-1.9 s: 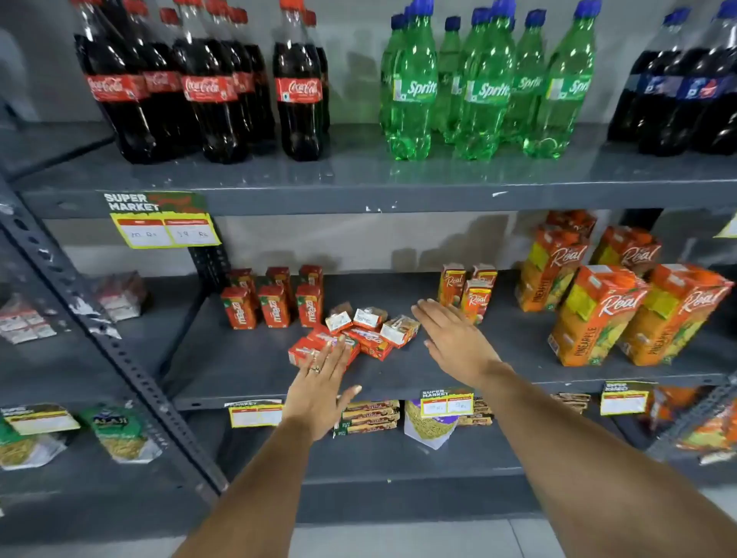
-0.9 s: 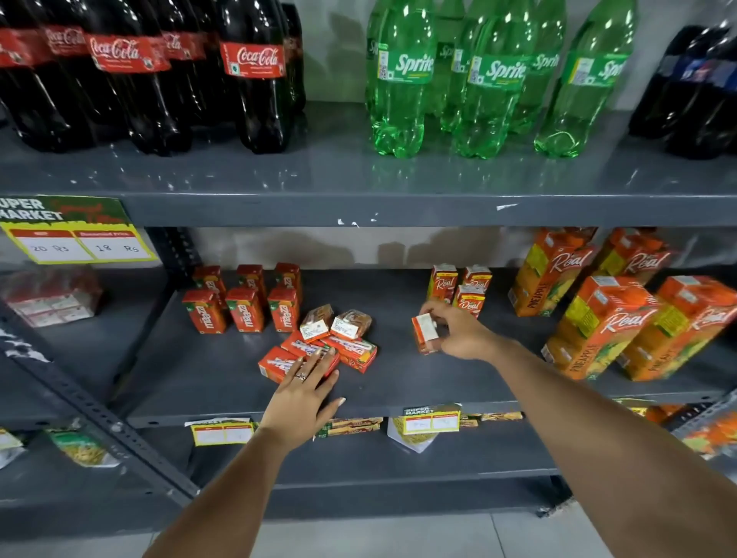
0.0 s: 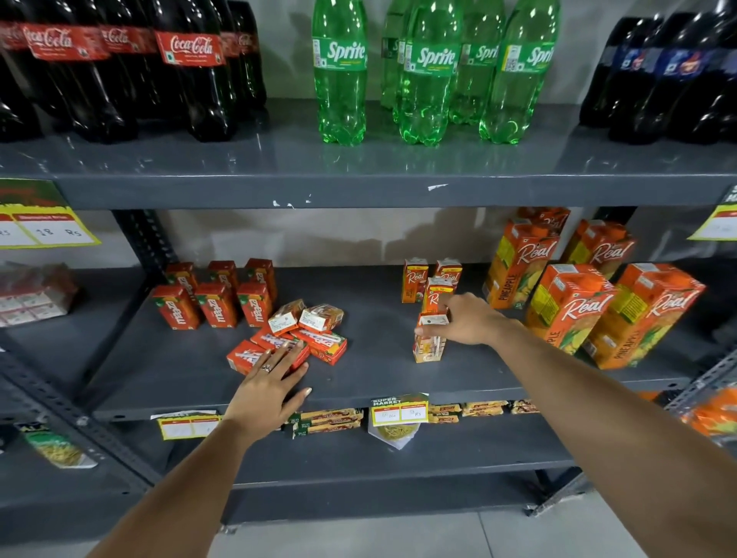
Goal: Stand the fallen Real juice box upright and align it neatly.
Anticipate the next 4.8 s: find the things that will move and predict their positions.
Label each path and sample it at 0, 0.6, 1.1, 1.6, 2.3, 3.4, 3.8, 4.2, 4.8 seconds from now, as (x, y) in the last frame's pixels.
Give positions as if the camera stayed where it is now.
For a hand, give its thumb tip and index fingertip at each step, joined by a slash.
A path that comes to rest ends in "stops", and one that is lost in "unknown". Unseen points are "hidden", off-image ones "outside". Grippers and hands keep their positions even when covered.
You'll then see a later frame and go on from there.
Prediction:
small orange Real juice box: (321, 318) (321, 318) (321, 318) (321, 318) (321, 318) (389, 347) (394, 351) (394, 349) (392, 344)
right hand: (413, 329)/(439, 324) (424, 338)/(425, 315) (429, 336)/(433, 316) (446, 337)/(429, 313) (374, 311)/(360, 295) (365, 337)/(391, 317) (374, 351)/(396, 327) (397, 342)/(379, 332) (407, 337)/(375, 329)

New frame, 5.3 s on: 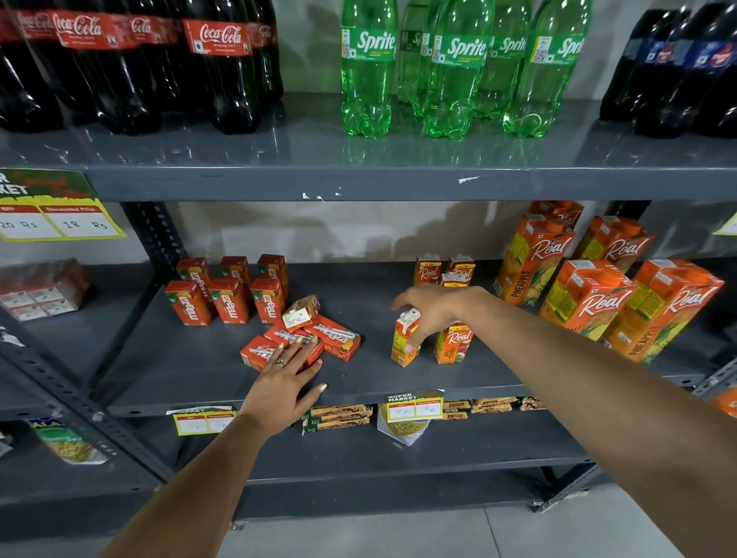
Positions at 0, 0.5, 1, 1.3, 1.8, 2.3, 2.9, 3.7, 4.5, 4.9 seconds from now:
small orange Real juice box: (301, 313) (301, 313) (301, 313) (299, 315) (302, 309) (353, 307) (369, 320) (372, 334) (378, 333) (380, 334)
left hand: (323, 382)/(317, 364) (323, 382)/(317, 364) (322, 381)/(317, 362) (317, 383)/(315, 362) (300, 387)/(300, 366) stops
right hand: (407, 345)/(395, 310) (420, 335)/(408, 308) (355, 311)/(352, 293) (320, 312)/(290, 301) (306, 314)/(283, 302) (349, 313)/(363, 294) (374, 324)/(361, 301) (387, 332)/(360, 320) (384, 332)/(369, 316) (372, 334)/(373, 306)

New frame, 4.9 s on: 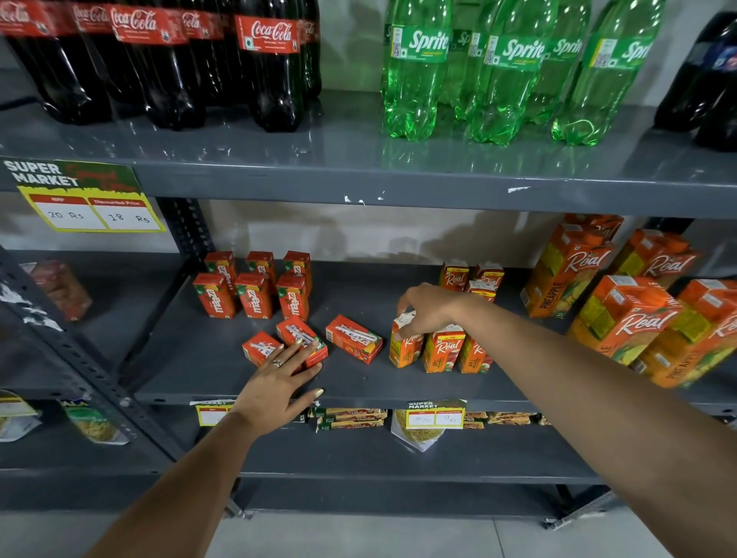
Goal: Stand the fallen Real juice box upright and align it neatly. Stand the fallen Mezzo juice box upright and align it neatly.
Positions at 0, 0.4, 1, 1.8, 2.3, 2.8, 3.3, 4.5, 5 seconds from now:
small orange Real juice box: (405, 341) (409, 344) (409, 346) (321, 336) stops
small red Mezzo juice box: (354, 338) (354, 338) (354, 338) (341, 335) (324, 343) (326, 334) (316, 335) (287, 341) (271, 342)
left hand: (317, 388)/(316, 366) (317, 388)/(316, 367) (311, 381)/(312, 348) (199, 356)/(186, 329) stops
right hand: (397, 339)/(398, 310) (411, 342)/(401, 312) (396, 346)/(398, 320) (342, 350)/(347, 314) (324, 369)/(340, 334) (363, 333)/(334, 319) (352, 352)/(329, 299) (318, 306)/(349, 328) (315, 334)/(338, 329)

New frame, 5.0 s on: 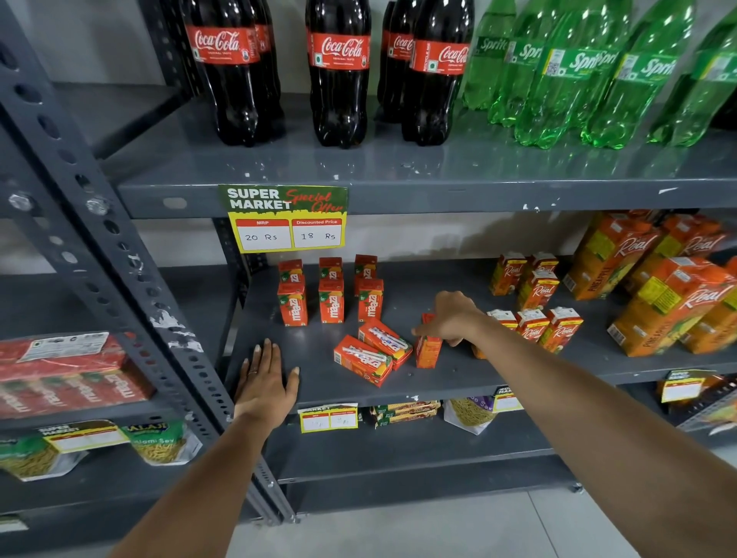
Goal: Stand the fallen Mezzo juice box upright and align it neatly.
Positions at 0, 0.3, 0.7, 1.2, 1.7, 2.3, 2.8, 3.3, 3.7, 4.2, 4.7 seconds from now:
small red Mezzo juice box: (428, 343) (431, 342) (431, 342) (411, 342) stops
small red Mezzo juice box: (363, 359) (363, 359) (363, 359) (363, 359) (357, 358) (354, 355) (355, 348) (354, 343) (349, 345) stops
right hand: (416, 333)/(436, 326) (432, 341)/(427, 314) (443, 340)/(422, 320) (397, 331)/(391, 305) (371, 391)/(368, 345) (364, 383)/(359, 341) (342, 342)/(366, 341) (336, 327)/(356, 336) (340, 342)/(339, 319) (360, 343)/(333, 325) (351, 345)/(334, 321)

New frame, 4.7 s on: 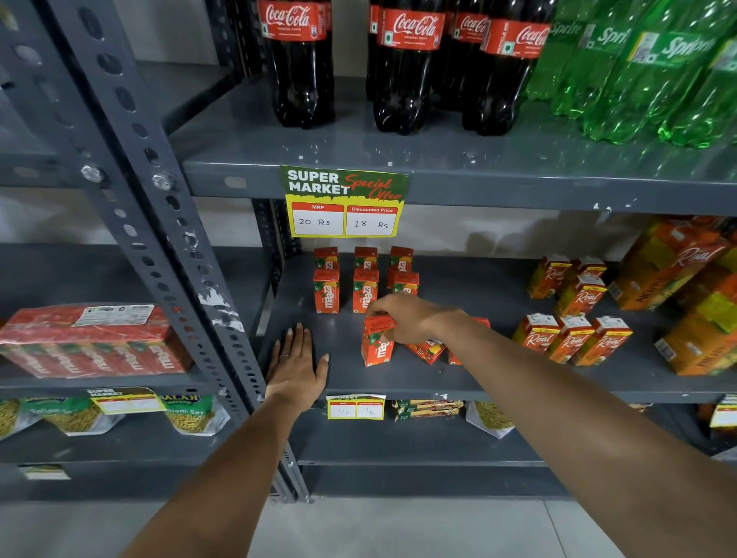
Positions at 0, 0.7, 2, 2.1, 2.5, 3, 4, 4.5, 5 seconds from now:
small red Mezzo juice box: (425, 347) (425, 347) (402, 340) (405, 338) (416, 334) (418, 333) (415, 333) (416, 335) (413, 339)
right hand: (384, 337)/(368, 311) (357, 334)/(355, 312) (428, 351)/(423, 327) (432, 337)/(421, 317) (416, 326)/(403, 313) (435, 323)/(400, 303) (431, 320)/(399, 306) (434, 332)/(399, 305) (428, 332)/(403, 311)

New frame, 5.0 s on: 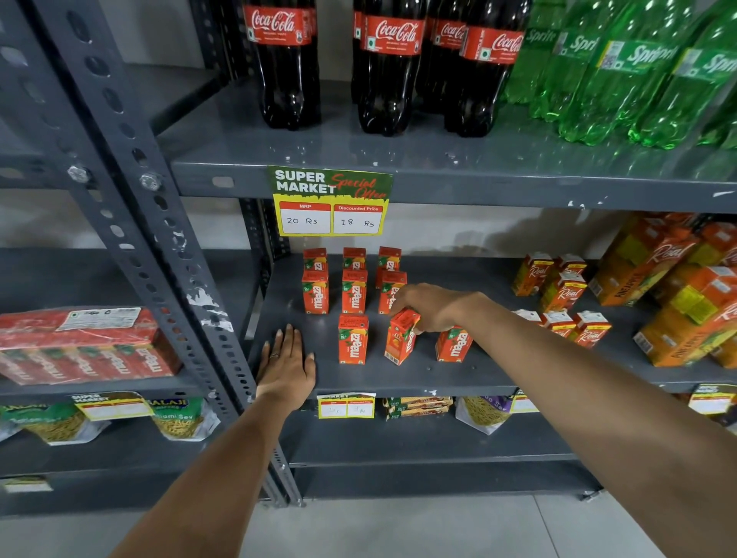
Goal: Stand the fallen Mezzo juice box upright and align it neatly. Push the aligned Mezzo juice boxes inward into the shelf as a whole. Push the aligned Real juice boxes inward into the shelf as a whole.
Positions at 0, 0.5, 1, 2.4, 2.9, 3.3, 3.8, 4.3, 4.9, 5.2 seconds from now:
small red Mezzo juice box: (454, 342) (454, 342) (454, 342) (425, 333) (404, 329) (395, 339) (380, 351) stops
small red Mezzo juice box: (352, 339) (352, 339) (352, 339) (352, 336) (349, 332) (338, 341) (318, 353) (318, 352) (321, 359) (321, 359)
small red Mezzo juice box: (401, 336) (399, 336) (399, 335) (395, 334) (377, 334) (368, 343) (350, 354) stops
left hand: (306, 350)/(292, 326) (306, 351)/(291, 326) (306, 352)/(292, 327) (369, 367)/(359, 330) (365, 354)/(361, 331) (354, 366)/(351, 345) (336, 380)/(334, 358) (339, 380)/(334, 356) (405, 318)/(401, 299) (493, 349)/(479, 315)
right hand: (416, 330)/(391, 309) (406, 331)/(396, 308) (395, 335)/(408, 318) (410, 362)/(410, 341) (389, 358)/(387, 335) (377, 368)/(376, 343) (361, 380)/(360, 356) (364, 382)/(361, 356) (452, 355)/(430, 324) (576, 325)/(559, 292)

